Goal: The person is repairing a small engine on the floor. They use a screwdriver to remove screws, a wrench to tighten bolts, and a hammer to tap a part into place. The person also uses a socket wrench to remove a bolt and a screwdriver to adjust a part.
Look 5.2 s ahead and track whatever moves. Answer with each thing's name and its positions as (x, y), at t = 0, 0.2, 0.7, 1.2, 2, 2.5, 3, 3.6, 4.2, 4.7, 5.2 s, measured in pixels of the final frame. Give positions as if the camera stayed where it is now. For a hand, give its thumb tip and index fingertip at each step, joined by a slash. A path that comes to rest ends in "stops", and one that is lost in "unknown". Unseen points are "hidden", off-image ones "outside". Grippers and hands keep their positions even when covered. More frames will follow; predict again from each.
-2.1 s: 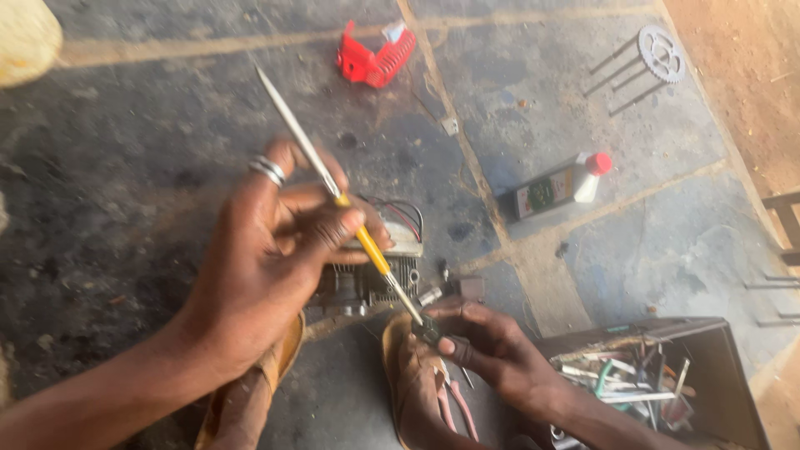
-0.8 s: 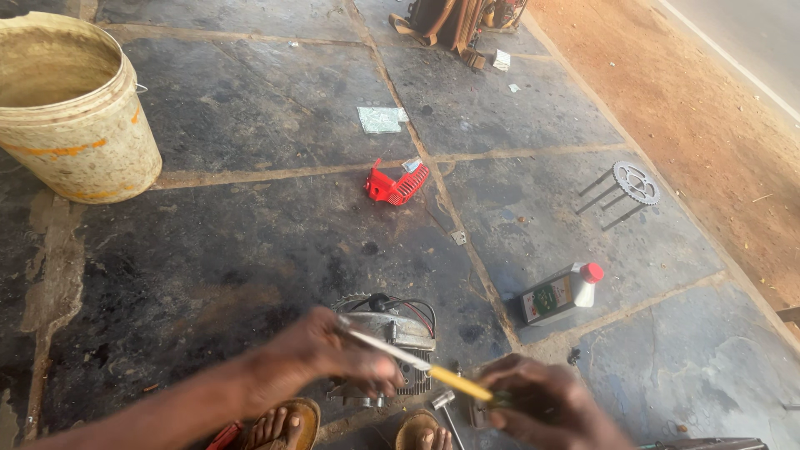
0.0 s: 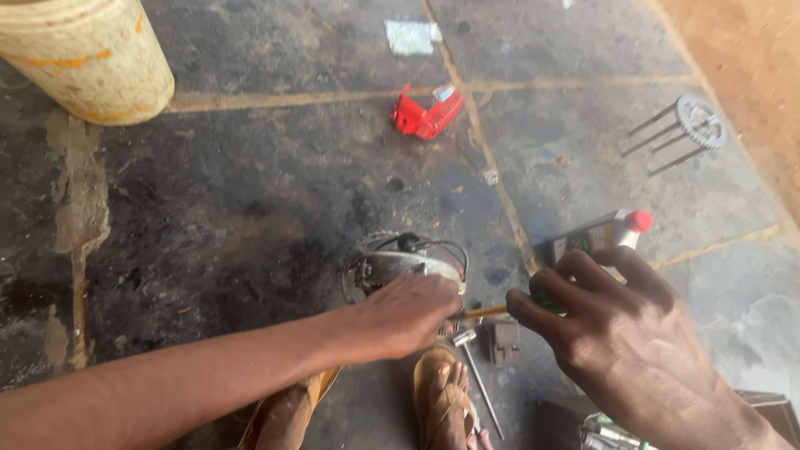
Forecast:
screwdriver with green handle and yellow shaft: (498, 311) (495, 311) (480, 316) (474, 311) (496, 309) (476, 301) (503, 303) (498, 295) (500, 300) (531, 292) (508, 281)
left hand: (440, 326)/(433, 322) (447, 320)/(444, 317) (442, 315)/(437, 317) (388, 344)/(435, 250) (418, 335)/(415, 256) (413, 342)/(420, 249) (418, 340)/(414, 251) (419, 344)/(426, 254) (413, 342)/(430, 252) (383, 335)/(429, 250) (414, 328)/(425, 242)
right hand: (559, 329)/(522, 301) (554, 337)/(520, 301) (535, 355)/(507, 308) (575, 345)/(503, 316) (536, 335)/(513, 298) (528, 329)/(488, 294) (566, 330)/(520, 306) (519, 303)/(522, 299) (526, 310)/(517, 296) (594, 319)/(541, 290) (552, 335)/(508, 278)

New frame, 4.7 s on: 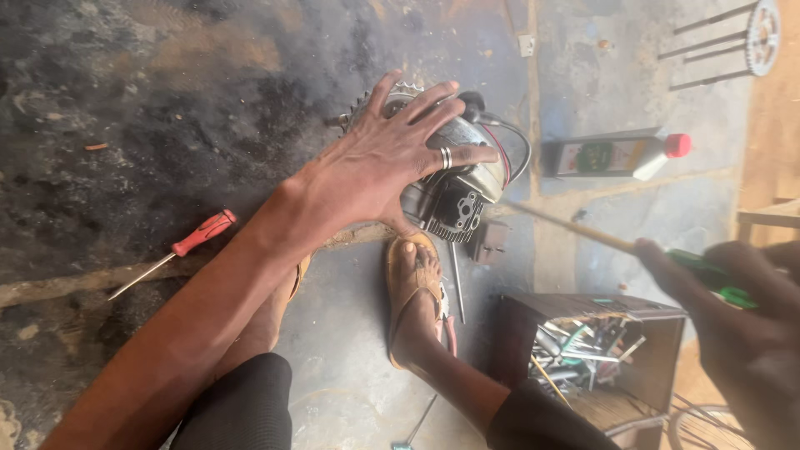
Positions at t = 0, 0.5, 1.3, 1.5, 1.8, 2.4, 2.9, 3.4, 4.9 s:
screwdriver with green handle and yellow shaft: (622, 245) (648, 229) (621, 221) (621, 220) (616, 216) (578, 197) (589, 204) (591, 213) (605, 205)
left hand: (407, 250)/(501, 154) (442, 245)/(501, 142) (450, 241)/(504, 143) (449, 240)/(505, 144) (448, 244)/(503, 146) (450, 246)/(509, 154) (446, 247)/(505, 154) (440, 247)/(502, 157) (445, 237)/(489, 158)
right hand: (695, 297)/(651, 251) (654, 312)/(639, 236) (645, 293)/(613, 230) (651, 311)/(614, 227) (634, 293)/(610, 229) (621, 232)/(593, 190) (650, 246)/(601, 191) (631, 252)/(592, 202) (634, 249)/(620, 204)

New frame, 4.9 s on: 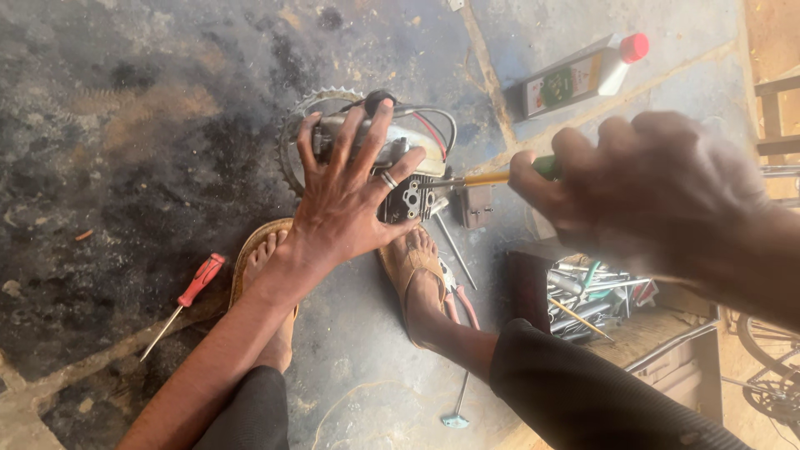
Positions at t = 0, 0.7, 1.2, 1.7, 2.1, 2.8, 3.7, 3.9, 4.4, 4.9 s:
screwdriver with green handle and yellow shaft: (502, 176) (501, 177) (505, 180) (513, 192) (522, 262) (485, 300) stops
spark plug: (448, 174) (448, 174) (448, 174) (448, 174) (448, 174) (482, 176) (476, 177) (473, 183) (468, 179) (447, 186)
right hand: (567, 199)/(543, 162) (575, 183)/(553, 156) (576, 198)/(542, 159) (555, 216)/(542, 183) (518, 282)/(524, 277) (473, 183)/(471, 168) (464, 207)/(459, 185) (459, 204)/(457, 185) (447, 199)/(459, 172) (450, 207)/(451, 179)

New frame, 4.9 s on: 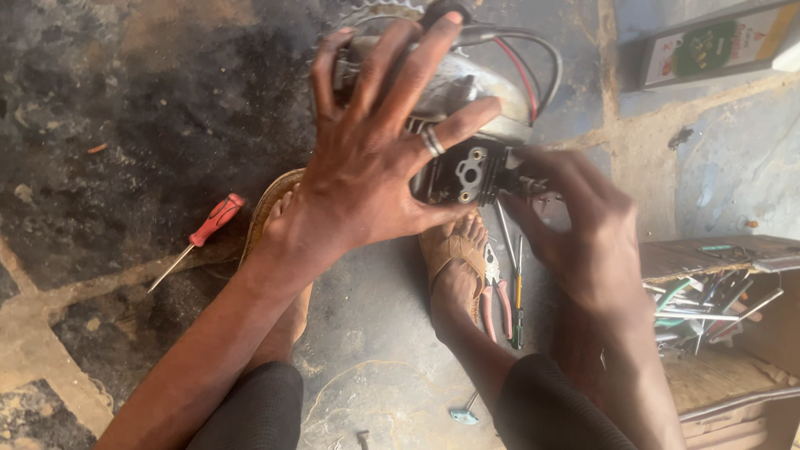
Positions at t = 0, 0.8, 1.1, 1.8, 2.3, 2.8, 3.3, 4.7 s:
spark plug: (525, 185) (480, 192) (483, 191) (478, 190) (478, 192) (488, 190) (503, 189) (497, 184)
metal T-handle socket wrench: (506, 236) (506, 236) (506, 236) (506, 236) (506, 236) (506, 236) (506, 236) (579, 205)
right hand: (513, 200)/(525, 162) (504, 204)/(511, 178) (499, 179)/(512, 160) (500, 196)/(505, 172) (498, 201)/(503, 176) (503, 201)/(513, 178) (504, 173)/(518, 163) (607, 203)/(605, 198)

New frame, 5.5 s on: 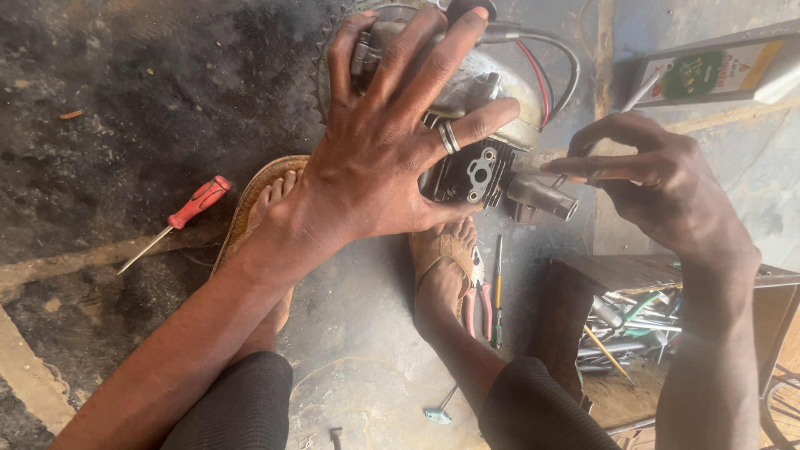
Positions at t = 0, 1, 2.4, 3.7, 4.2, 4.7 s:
metal T-handle socket wrench: (562, 179) (551, 195) (518, 219) (554, 205) (559, 178) (551, 171)
left hand: (467, 213)/(517, 115) (465, 214)/(518, 112) (461, 205)/(505, 96) (443, 221)/(510, 106) stops
right hand: (611, 179)/(559, 165) (562, 211)/(548, 189) (515, 230)/(494, 247) (579, 220)/(578, 242) (577, 168)/(559, 162) (562, 167)/(580, 142)

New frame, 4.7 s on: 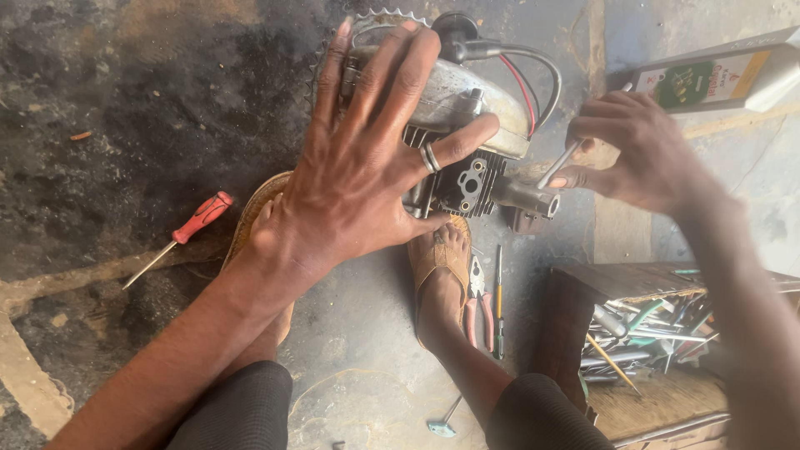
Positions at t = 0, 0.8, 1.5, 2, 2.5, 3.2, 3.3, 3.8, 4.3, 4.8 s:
small engine: (435, 122) (441, 124) (442, 127) (455, 119) (453, 126) stops
metal T-handle socket wrench: (545, 180) (539, 191) (537, 201) (539, 202) (532, 205) (532, 208) (530, 209) (533, 204) (529, 209) (531, 211)
left hand: (444, 233)/(495, 122) (444, 230)/(500, 132) (437, 234)/(499, 136) (451, 240)/(519, 119) (450, 236)/(516, 92) (484, 206)/(521, 102) (484, 205)/(525, 112) (480, 197)/(516, 115) (480, 211)/(514, 123) (472, 223)/(517, 124)
right hand: (557, 175)/(575, 149) (550, 182)/(583, 182) (541, 193)/(566, 190) (516, 249)/(526, 198) (510, 220)/(515, 203) (515, 216)/(507, 212) (518, 214)/(507, 209) (521, 219)/(507, 205) (506, 232)/(516, 195) (510, 224)/(521, 207)

